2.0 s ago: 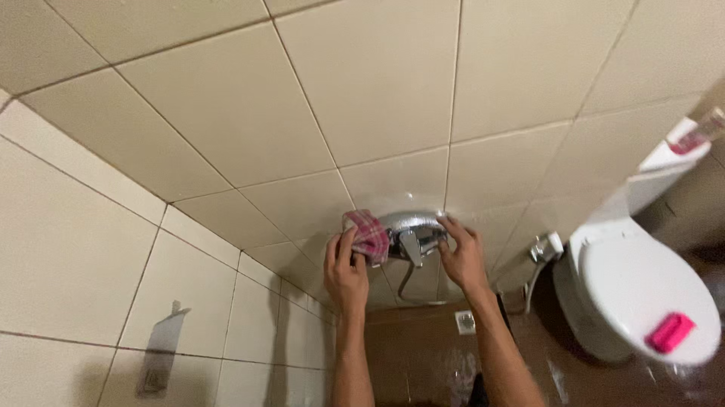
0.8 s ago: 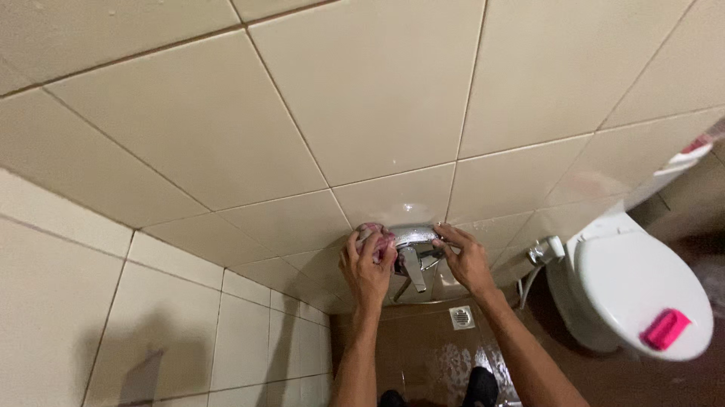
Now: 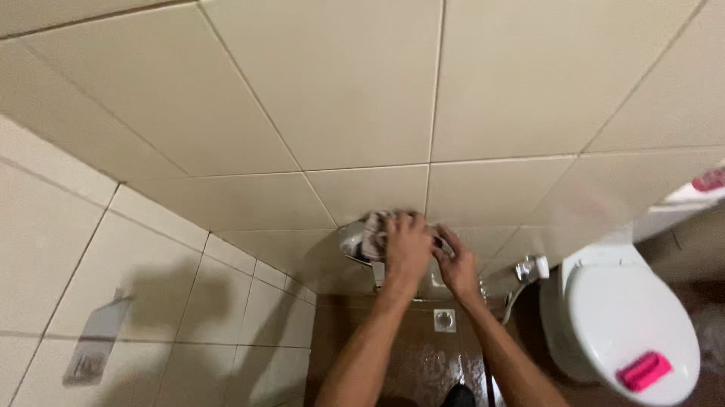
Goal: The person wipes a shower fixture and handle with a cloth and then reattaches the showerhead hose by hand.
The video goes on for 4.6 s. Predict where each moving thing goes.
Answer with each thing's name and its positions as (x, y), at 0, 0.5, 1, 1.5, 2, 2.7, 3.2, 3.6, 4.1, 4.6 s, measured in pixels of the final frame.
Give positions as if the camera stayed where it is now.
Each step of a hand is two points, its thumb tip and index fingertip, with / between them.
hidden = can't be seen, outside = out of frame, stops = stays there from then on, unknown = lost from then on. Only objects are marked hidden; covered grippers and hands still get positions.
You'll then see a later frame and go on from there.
pink plaid cloth: (379, 233) (433, 231) (343, 263) (326, 285) (318, 309) (301, 305) (322, 288) (353, 304) (337, 298) (324, 345)
left hand: (427, 246)/(423, 237) (455, 230)/(455, 220) (309, 240)/(335, 228) (293, 277)/(300, 267) (297, 307)/(283, 289) (281, 302)/(273, 292) (304, 303)/(296, 294) (330, 319)/(329, 289) (330, 323)/(312, 284) (297, 310)/(305, 300)
right hand: (435, 249)/(443, 228) (449, 257)/(460, 236) (365, 250)/(376, 223) (353, 261)/(351, 261) (336, 278)/(331, 277) (321, 290)/(326, 260) (355, 278)/(355, 263) (368, 274)/(365, 261) (348, 302)/(340, 279) (341, 312)/(343, 280)

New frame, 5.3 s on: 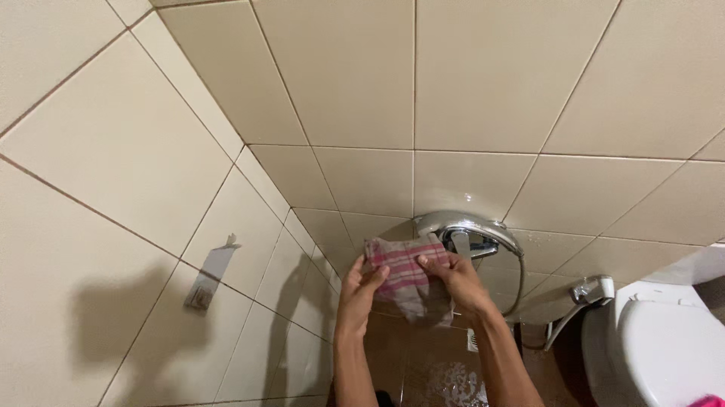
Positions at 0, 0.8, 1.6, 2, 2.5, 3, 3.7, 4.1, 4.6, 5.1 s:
pink plaid cloth: (407, 275) (412, 272) (409, 294) (405, 289) (407, 274) (406, 270) (410, 265) (407, 273) (410, 282) (409, 276)
left hand: (387, 268)/(374, 249) (397, 281)/(392, 254) (387, 268)/(377, 257) (380, 262)/(367, 256) (388, 273)/(381, 253) (392, 272)/(359, 252) (394, 278)/(383, 251) (390, 274)/(377, 252) (383, 266)/(379, 256) (387, 268)/(364, 252)
right hand: (423, 260)/(420, 264) (429, 270)/(426, 252) (424, 277)/(419, 269) (425, 259)/(429, 248) (429, 270)/(435, 236) (424, 269)/(432, 231) (428, 268)/(432, 235) (434, 260)/(430, 245) (437, 251)/(429, 258) (417, 297)/(425, 238)

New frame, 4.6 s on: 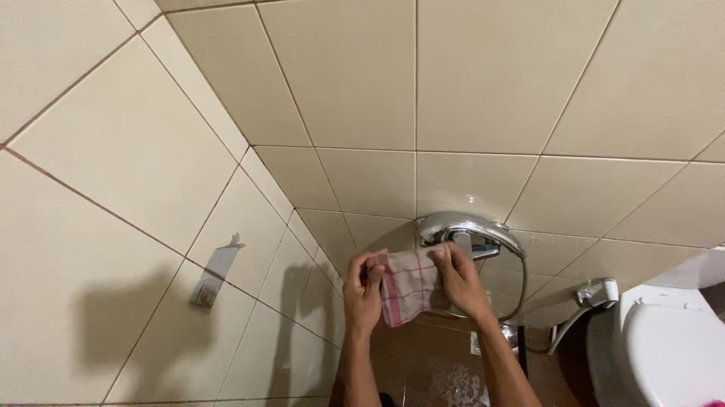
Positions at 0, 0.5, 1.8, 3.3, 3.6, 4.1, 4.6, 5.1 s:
pink plaid cloth: (410, 283) (409, 276) (419, 282) (415, 294) (409, 283) (410, 279) (422, 279) (415, 265)
left hand: (384, 267)/(379, 257) (387, 268)/(365, 252) (405, 281)/(403, 262) (408, 264)/(406, 263) (393, 271)/(402, 263) (422, 286)/(422, 286) (431, 291)/(429, 285) (429, 281)/(422, 277)
right hand: (438, 251)/(429, 258) (417, 298)/(426, 238) (437, 283)/(434, 260) (406, 308)/(413, 313) (410, 305)/(412, 301) (404, 278)/(403, 258) (419, 269)/(411, 256) (411, 252)/(413, 239)

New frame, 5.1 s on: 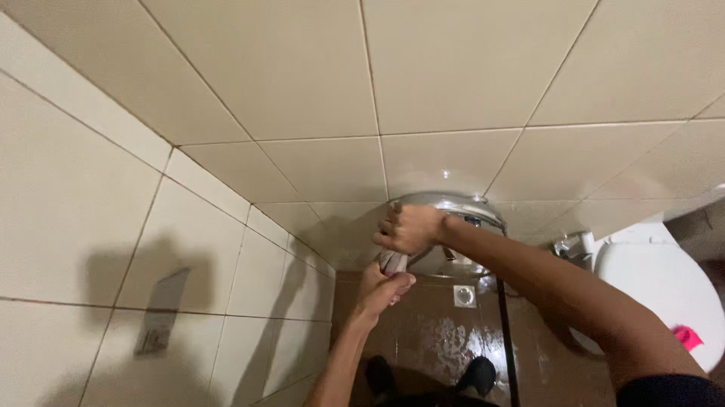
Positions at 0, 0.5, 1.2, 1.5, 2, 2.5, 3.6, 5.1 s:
pink plaid cloth: (394, 260) (398, 261) (437, 266) (433, 238) (421, 217) (428, 215) (450, 212) (445, 257)
left hand: (410, 277)/(403, 273) (397, 270)/(388, 248) (412, 266)/(406, 245) (414, 251)/(407, 224) (402, 235)/(411, 210) (428, 229)/(436, 212) (452, 225)/(465, 208) (441, 268)/(437, 246)
right hand: (389, 246)/(389, 232) (422, 281)/(411, 232) (452, 255)/(450, 260) (463, 246)/(452, 222) (449, 231)/(437, 208) (441, 231)/(443, 206) (458, 224)/(463, 202) (454, 269)/(452, 243)

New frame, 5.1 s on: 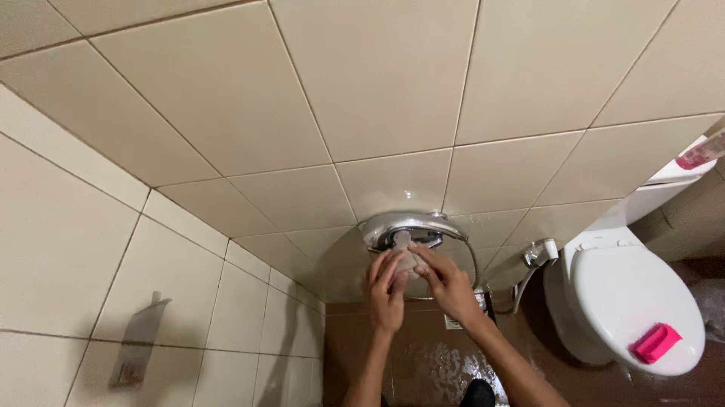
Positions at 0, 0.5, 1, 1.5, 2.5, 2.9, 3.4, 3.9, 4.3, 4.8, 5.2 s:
pink plaid cloth: (408, 260) (402, 251) (400, 252) (407, 258) (407, 252) (404, 254) (403, 250) (390, 231) (410, 225) (433, 228) (389, 227)
left hand: (405, 270)/(401, 251) (401, 265)/(396, 243) (398, 263)/(391, 244) (405, 266)/(398, 248) (408, 268)/(397, 244) (404, 266)/(396, 243) (404, 263)/(394, 242) (385, 246)/(381, 225) (404, 240)/(406, 219) (426, 233)/(433, 217) (388, 240)/(384, 220)
right hand: (417, 269)/(412, 246) (414, 263)/(412, 241) (414, 254)/(411, 238) (422, 261)/(415, 243) (416, 267)/(422, 244) (417, 265)/(421, 246) (416, 259)/(419, 240) (407, 244)/(401, 219) (424, 239)/(424, 215) (441, 240)/(445, 217) (405, 239)/(400, 216)

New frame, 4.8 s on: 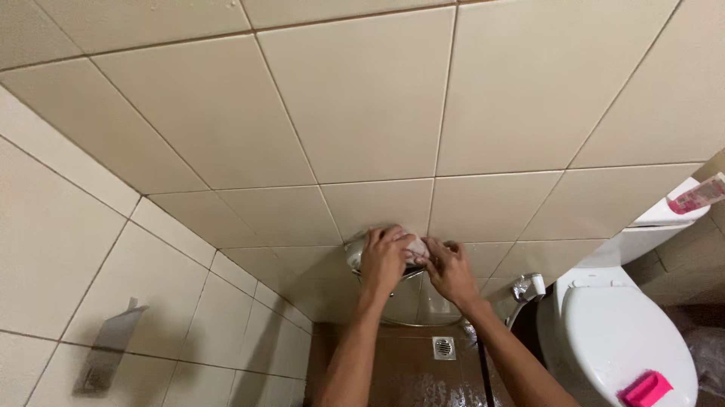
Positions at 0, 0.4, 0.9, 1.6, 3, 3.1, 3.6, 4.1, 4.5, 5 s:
pink plaid cloth: (413, 248) (370, 244) (377, 267) (386, 270) (405, 248) (418, 254) (401, 243) (379, 265) (378, 259) (381, 267)
left hand: (406, 253)/(413, 237) (368, 257)/(365, 236) (374, 284)/(369, 264) (377, 286)/(374, 265) (394, 257)/(402, 241) (409, 255)/(417, 242) (395, 252)/(402, 237) (371, 276)/(373, 256) (373, 269)/(372, 249) (374, 279)/(372, 260)
right hand: (421, 260)/(427, 238) (386, 257)/(382, 234) (389, 278)/(385, 257) (396, 282)/(393, 259) (414, 263)/(414, 241) (425, 264)/(426, 248) (412, 257)/(413, 234) (395, 272)/(388, 251) (393, 266)/(389, 244) (397, 274)/(390, 253)

